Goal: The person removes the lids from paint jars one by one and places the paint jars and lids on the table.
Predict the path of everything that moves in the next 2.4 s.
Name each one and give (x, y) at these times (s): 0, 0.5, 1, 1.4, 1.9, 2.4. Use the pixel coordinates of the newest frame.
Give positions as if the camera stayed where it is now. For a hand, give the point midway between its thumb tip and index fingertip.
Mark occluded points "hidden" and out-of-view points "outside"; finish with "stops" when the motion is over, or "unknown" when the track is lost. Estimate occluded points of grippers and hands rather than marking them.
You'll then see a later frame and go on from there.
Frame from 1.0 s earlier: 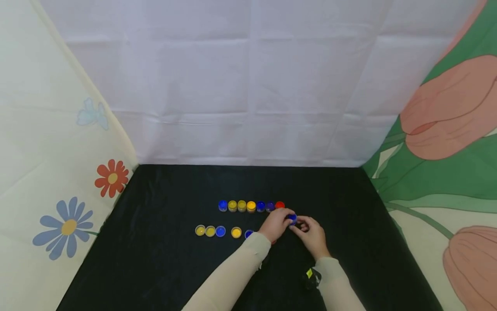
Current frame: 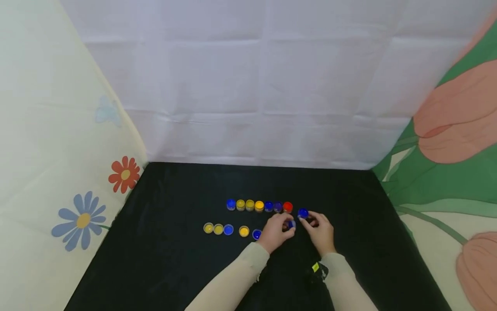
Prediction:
blue paint jar lid: (290, 225) (294, 236) (292, 242) stops
left hand: (305, 225) (305, 237) stops

